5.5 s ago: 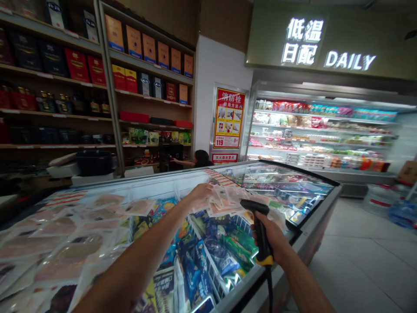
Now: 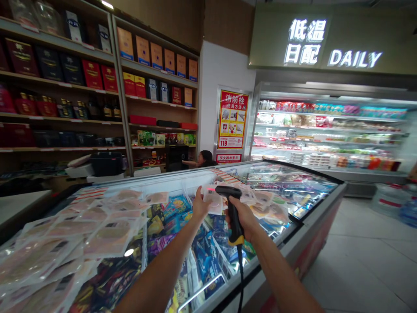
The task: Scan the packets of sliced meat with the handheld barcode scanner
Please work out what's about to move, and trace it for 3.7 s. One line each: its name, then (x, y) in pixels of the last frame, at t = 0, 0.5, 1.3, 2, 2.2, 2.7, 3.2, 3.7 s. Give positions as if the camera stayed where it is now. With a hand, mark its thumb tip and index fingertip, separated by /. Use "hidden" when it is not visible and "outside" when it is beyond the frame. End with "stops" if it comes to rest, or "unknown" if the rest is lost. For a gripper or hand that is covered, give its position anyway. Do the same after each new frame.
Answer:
black and yellow barcode scanner: (233, 212) (237, 212) (243, 216) (259, 212) (264, 214) (277, 219) (257, 216) (232, 220)
clear packet of sliced meat: (202, 200) (213, 203) (225, 223) stops
clear packet of sliced meat: (156, 198) (156, 198) (156, 198) (162, 200) (170, 206) (175, 210) (187, 199) (200, 188)
right hand: (231, 198)/(228, 205) (234, 197)/(232, 204) (239, 203)/(238, 209) (254, 199)/(255, 206) (260, 201)/(260, 207) (272, 207)/(272, 212) (253, 203)/(252, 209) (229, 204)/(226, 211)

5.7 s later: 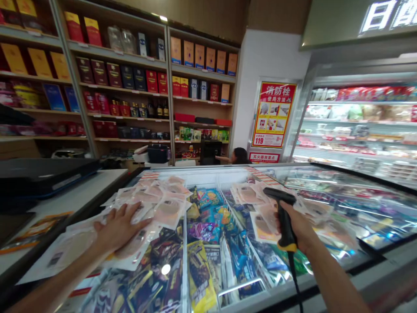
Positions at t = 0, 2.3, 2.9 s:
black and yellow barcode scanner: (283, 216) (309, 225) (310, 222)
clear packet of sliced meat: hidden (233, 182) (262, 190)
pile of sliced meat packets: (114, 233) (170, 201) (170, 201)
left hand: (146, 219)/(138, 204) (230, 183)/(230, 182) (257, 197)/(259, 192)
right hand: (280, 204)/(278, 209) (308, 206)/(300, 211) (310, 203)/(301, 209)

